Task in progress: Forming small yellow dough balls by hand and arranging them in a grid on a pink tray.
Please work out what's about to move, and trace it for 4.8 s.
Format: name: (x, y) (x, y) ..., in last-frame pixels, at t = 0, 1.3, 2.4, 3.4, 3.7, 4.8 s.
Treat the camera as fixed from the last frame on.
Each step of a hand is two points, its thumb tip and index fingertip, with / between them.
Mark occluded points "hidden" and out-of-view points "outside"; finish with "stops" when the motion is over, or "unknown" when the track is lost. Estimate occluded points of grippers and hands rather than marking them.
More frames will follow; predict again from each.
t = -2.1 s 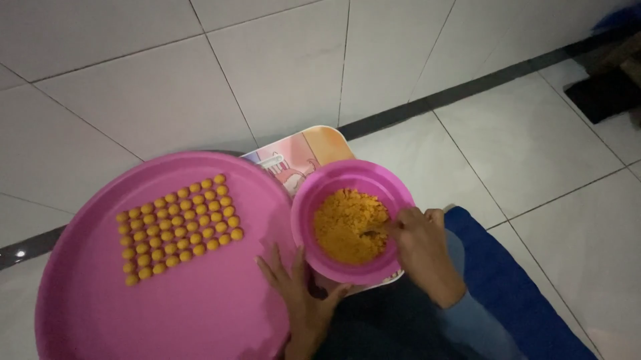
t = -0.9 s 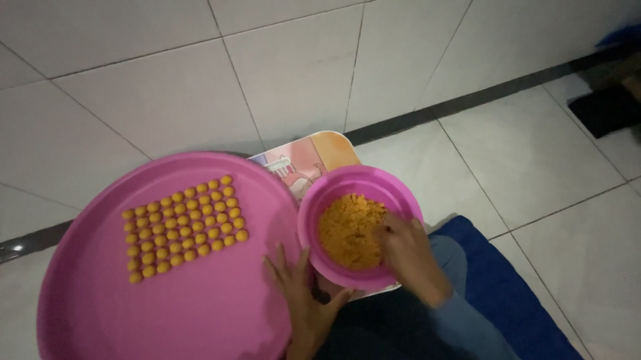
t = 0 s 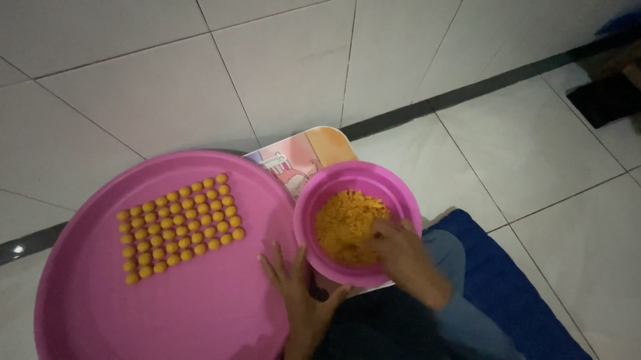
metal spoon: (371, 240) (359, 248) (402, 253) (421, 217) (389, 253) hidden
yellow dough ball: hidden hidden (378, 240) (338, 230) (336, 234) (348, 240)
left hand: (351, 287)/(303, 244) (352, 288)/(303, 246) (324, 253)/(316, 220) (320, 188)/(338, 161) (319, 187)/(332, 157) (345, 195)/(352, 167)
right hand: (376, 251)/(364, 241) (384, 248)/(364, 237) (411, 233)/(399, 231) (444, 234)/(429, 215) (402, 248)/(389, 233) (362, 250)/(354, 236)

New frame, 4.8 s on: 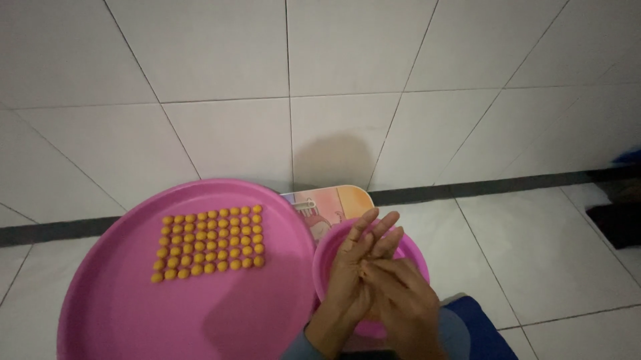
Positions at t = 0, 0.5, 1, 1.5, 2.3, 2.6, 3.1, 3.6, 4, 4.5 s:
yellow dough ball: (363, 269) (367, 264) (362, 276) (351, 260) (360, 274) (366, 273) (375, 273) (365, 279) (359, 282) (351, 285)
left hand: (366, 232)/(375, 212) (362, 228)/(386, 213) (367, 242)/(377, 224) (344, 226)/(357, 207) (360, 239)/(382, 219) (362, 240)/(374, 224) (349, 248)/(360, 239) (351, 254)/(366, 249) (354, 251)/(368, 246) (351, 249)/(368, 239)
right hand: (373, 279)/(368, 264) (379, 276)/(380, 256) (381, 278)/(383, 265) (394, 279)/(396, 269) (375, 276)/(373, 265) (366, 284)/(369, 269) (386, 277)/(383, 265) (371, 285)/(372, 266) (362, 286)/(360, 274) (354, 292)/(353, 271)

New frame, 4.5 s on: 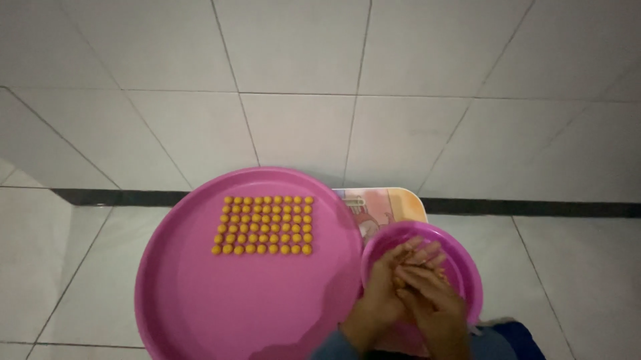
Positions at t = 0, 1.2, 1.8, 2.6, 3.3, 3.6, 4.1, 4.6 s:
yellow dough ball: (400, 283) (393, 284) (390, 282) (387, 280) (385, 286) (382, 282) (374, 284) (374, 286)
left hand: (403, 248)/(421, 240) (387, 240)/(412, 236) (389, 239)/(402, 240) (383, 240)/(405, 238) (375, 240)/(405, 239) (382, 246)/(399, 249) (378, 242)/(403, 245) (366, 242)/(395, 241)
right hand: (403, 289)/(404, 269) (396, 286)/(397, 275) (391, 286)/(394, 279) (392, 285)/(393, 273) (389, 290)/(390, 277) (388, 290)/(387, 275) (382, 293)/(382, 274) (374, 295)/(370, 281)

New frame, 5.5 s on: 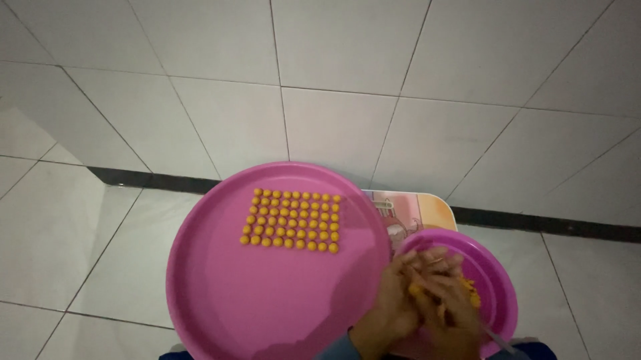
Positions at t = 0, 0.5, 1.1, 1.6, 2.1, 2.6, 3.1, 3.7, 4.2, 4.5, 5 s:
yellow dough ball: (415, 290) (411, 292) (398, 292) hidden hidden hidden (446, 284) (435, 288) (383, 281) (376, 275) (365, 282)
left hand: (413, 252)/(441, 254) (410, 252)/(435, 254) (401, 247)/(426, 251) (404, 247)/(433, 248) (390, 246)/(409, 228) (376, 225)/(390, 212) (435, 242)/(435, 220) (437, 252)/(426, 225) (368, 238)/(381, 217) (361, 245)/(367, 221) (352, 246)/(355, 220)
right hand: (421, 297)/(422, 282) (415, 297)/(419, 286) (403, 295)/(408, 284) (402, 295)/(406, 281) (422, 272)/(413, 218) (434, 257)/(408, 216) (503, 266)/(472, 221) (492, 250)/(453, 209) (416, 248)/(391, 214) (415, 236)/(389, 204) (399, 242)/(371, 209)

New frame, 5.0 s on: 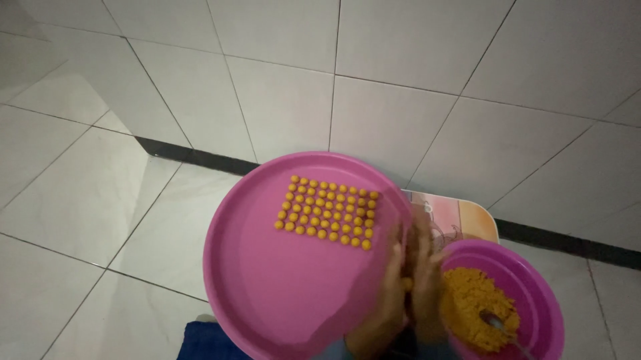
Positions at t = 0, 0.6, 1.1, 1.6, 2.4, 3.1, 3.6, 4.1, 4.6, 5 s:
yellow dough ball: (407, 284) (421, 294) (410, 288) (422, 302) (397, 289) (379, 282) (368, 288) (359, 293) (341, 272) (333, 273)
left hand: (396, 245)/(399, 219) (424, 245)/(411, 212) (391, 233)/(409, 214) (420, 255)/(418, 225) (379, 238)/(388, 212) (349, 232)/(370, 204) (373, 252)/(397, 227) (338, 260)/(348, 236) (328, 243)/(352, 224) (323, 245)/(344, 224)
right hand: (454, 249)/(419, 210) (477, 284)/(437, 232) (466, 274)/(429, 225) (484, 274)/(455, 216) (450, 252)/(420, 208) (415, 258)/(393, 213) (434, 256)/(407, 206) (381, 270)/(357, 234) (382, 238)/(366, 212) (338, 283)/(337, 260)

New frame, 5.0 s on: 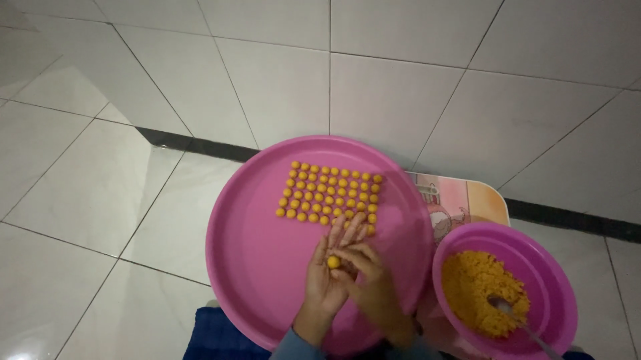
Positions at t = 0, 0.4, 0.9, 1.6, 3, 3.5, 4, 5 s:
metal spoon: (523, 326) (523, 326) (523, 326) (523, 326) (473, 266) (463, 284) (472, 304) (503, 337)
yellow dough ball: (334, 262) (365, 241) stops
small scoop of yellow dough: hidden hidden hidden hidden hidden hidden (459, 299) (486, 329)
left hand: (322, 235)/(343, 213) (303, 247)/(314, 235) (305, 255)/(304, 250) (305, 260)/(304, 249) (491, 343)/(448, 255) (487, 345)/(445, 254) (485, 344)/(445, 257) (480, 330)/(444, 253)
right hand: (338, 273)/(336, 250) (366, 249)/(367, 234) (367, 240)/(372, 236) (375, 236)/(377, 229) (492, 285)/(483, 268) (490, 308)/(470, 285) (496, 325)/(476, 303) (522, 352)/(511, 339)

